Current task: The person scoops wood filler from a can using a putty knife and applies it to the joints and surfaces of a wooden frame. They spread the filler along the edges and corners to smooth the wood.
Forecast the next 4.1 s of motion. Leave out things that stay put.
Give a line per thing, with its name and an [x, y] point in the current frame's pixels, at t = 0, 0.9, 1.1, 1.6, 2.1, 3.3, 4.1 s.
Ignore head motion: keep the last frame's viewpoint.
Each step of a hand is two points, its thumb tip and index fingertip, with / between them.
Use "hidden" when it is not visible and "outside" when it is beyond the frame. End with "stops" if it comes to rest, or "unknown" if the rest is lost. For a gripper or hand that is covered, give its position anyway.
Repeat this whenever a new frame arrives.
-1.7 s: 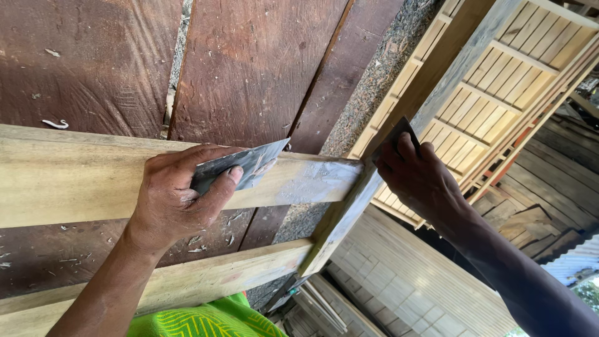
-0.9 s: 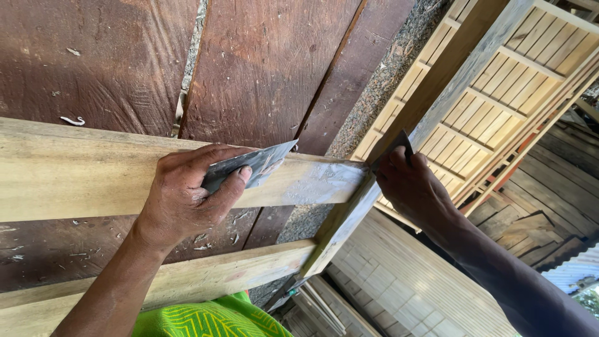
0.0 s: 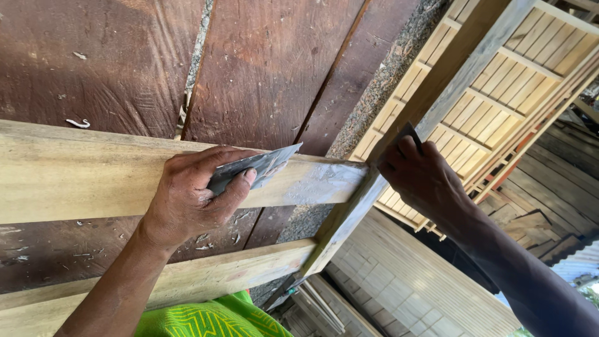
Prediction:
dark metal putty scraper: [255, 168] [251, 148] [306, 189] [354, 211] [368, 221] [273, 138] [275, 136]
filler-coated metal putty scraper: [403, 140] [356, 211] [347, 233] [374, 245] [356, 243] [363, 158] [346, 167]
left hand: [250, 175]/[255, 155] [252, 152]/[250, 146] [300, 185]/[306, 179] [352, 210]/[349, 200] [362, 225]/[361, 216] [263, 128]/[263, 131] [265, 127]/[266, 122]
right hand: [407, 176]/[394, 165] [354, 220]/[363, 204] [342, 247]/[355, 231] [356, 262]/[378, 250] [342, 267]/[356, 254] [353, 153]/[379, 158] [339, 178]/[349, 166]

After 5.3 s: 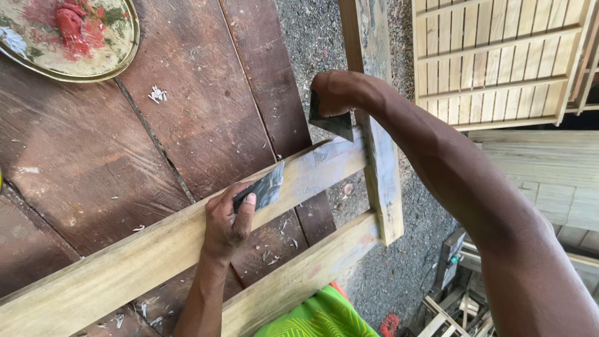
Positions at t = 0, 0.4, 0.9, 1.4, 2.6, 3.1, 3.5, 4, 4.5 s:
filler-coated metal putty scraper: [330, 118] [332, 119] [344, 123] [348, 122] [358, 128] [379, 136] [372, 132] [383, 133] [390, 145]
left hand: [248, 196]/[253, 187] [248, 198]/[252, 187] [247, 198]/[253, 186] [248, 200]/[252, 189] [251, 206]/[256, 193] [248, 207]/[256, 197] [251, 210]/[257, 196] [251, 209]/[259, 196] [252, 204]/[256, 192]
right hand: [327, 109]/[324, 107] [329, 109]/[329, 104] [339, 110]/[344, 107] [341, 104]/[346, 102] [362, 85]/[367, 104] [383, 121]/[385, 123] [372, 124]/[372, 102] [386, 127]/[385, 101] [394, 149]/[401, 143]

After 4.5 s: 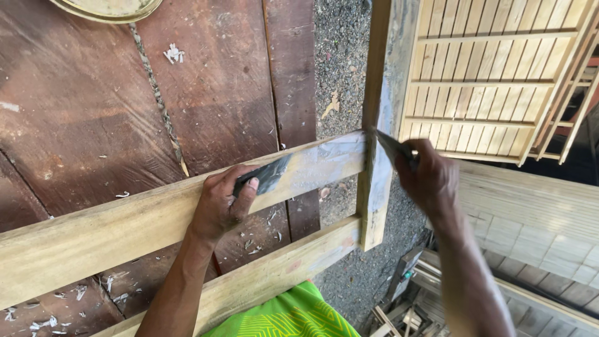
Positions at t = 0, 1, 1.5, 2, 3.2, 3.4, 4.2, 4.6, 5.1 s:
dark metal putty scraper: [266, 175] [275, 190] [270, 192] [263, 193] outside outside outside outside outside
filler-coated metal putty scraper: [394, 149] [367, 158] [355, 162] [326, 175] outside outside outside outside outside
left hand: [252, 180]/[256, 170] [260, 183]/[266, 185] [255, 188]/[260, 188] [245, 185]/[253, 188] outside outside outside outside outside
right hand: [397, 153]/[405, 149] [361, 172]/[369, 157] [352, 175]/[357, 160] [323, 192]/[324, 176] outside/[374, 336] outside outside outside outside

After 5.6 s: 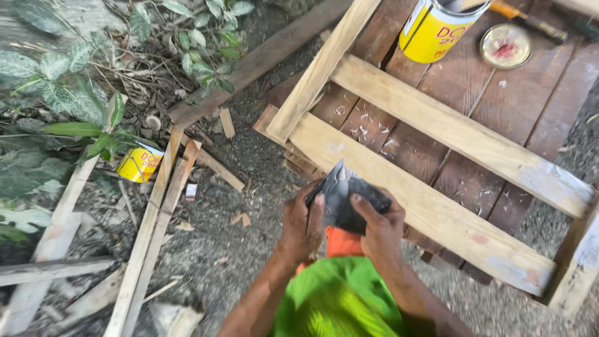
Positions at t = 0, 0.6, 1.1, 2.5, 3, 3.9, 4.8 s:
dark metal putty scraper: [328, 185] [313, 123] [320, 114] [319, 103] [322, 111] [329, 110] [328, 55]
filler-coated metal putty scraper: [356, 201] [396, 44] outside [372, 12] [393, 19] outside outside
left hand: [319, 193]/[325, 180] [300, 111]/[304, 122] [321, 99]/[320, 112] [316, 96]/[320, 97] [325, 99]/[322, 114] [330, 100]/[326, 107] [325, 40]/[332, 54]
right hand: [356, 199]/[359, 189] [396, 48]/[402, 34] outside [368, 16]/[371, 11] [398, 20]/[395, 11] [360, 8]/[362, 3] outside

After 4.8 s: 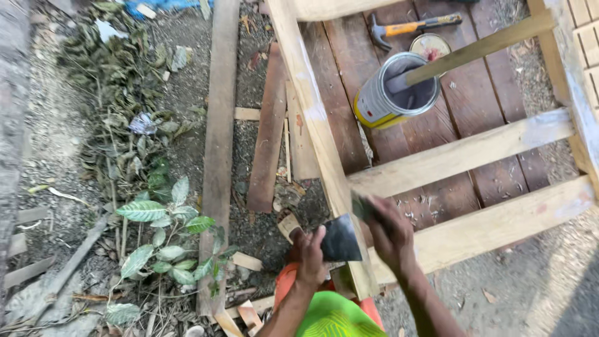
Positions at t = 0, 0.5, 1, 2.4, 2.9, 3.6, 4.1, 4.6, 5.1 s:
dark metal putty scraper: [338, 240] [339, 231] [296, 246] [272, 129] [235, 113] [241, 122] [243, 124] [248, 127] [252, 124]
filler-coated metal putty scraper: [367, 210] [382, 280] [323, 265] [282, 157] [303, 176] [305, 172] [301, 163] [298, 157] [303, 145]
left hand: [323, 231]/[336, 231] [318, 225]/[332, 222] [292, 217]/[310, 221] [272, 117]/[276, 123] [238, 101]/[230, 106] [244, 108]/[231, 110] [246, 111]/[241, 118] [254, 114]/[243, 118] [254, 109]/[249, 117]
right hand: [370, 218]/[368, 201] [386, 290]/[388, 280] [337, 243]/[337, 242] [282, 157]/[291, 157] [290, 179]/[303, 170] [291, 175]/[303, 165] [287, 165]/[301, 155] [286, 158]/[300, 149] [285, 148]/[298, 138]

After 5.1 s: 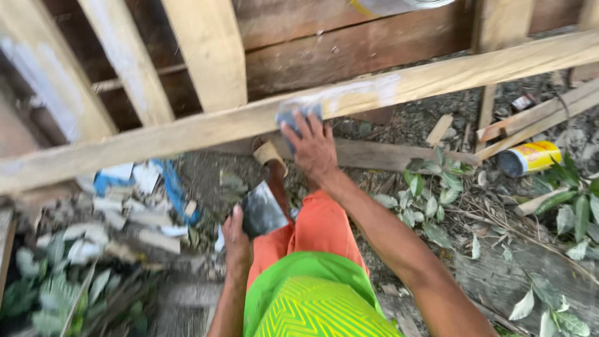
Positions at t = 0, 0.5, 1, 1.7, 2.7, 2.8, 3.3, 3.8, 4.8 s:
dark metal putty scraper: [261, 210] [247, 227] [250, 232] outside outside outside outside outside hidden
filler-coated metal putty scraper: [298, 118] [346, 94] [258, 226] outside outside outside outside outside outside
left hand: [236, 208]/[250, 214] [229, 222]/[239, 219] [235, 233]/[241, 223] outside outside outside outside outside unknown
right hand: [302, 150]/[285, 128] [349, 109]/[348, 88] [258, 233]/[253, 213] outside outside outside outside outside outside

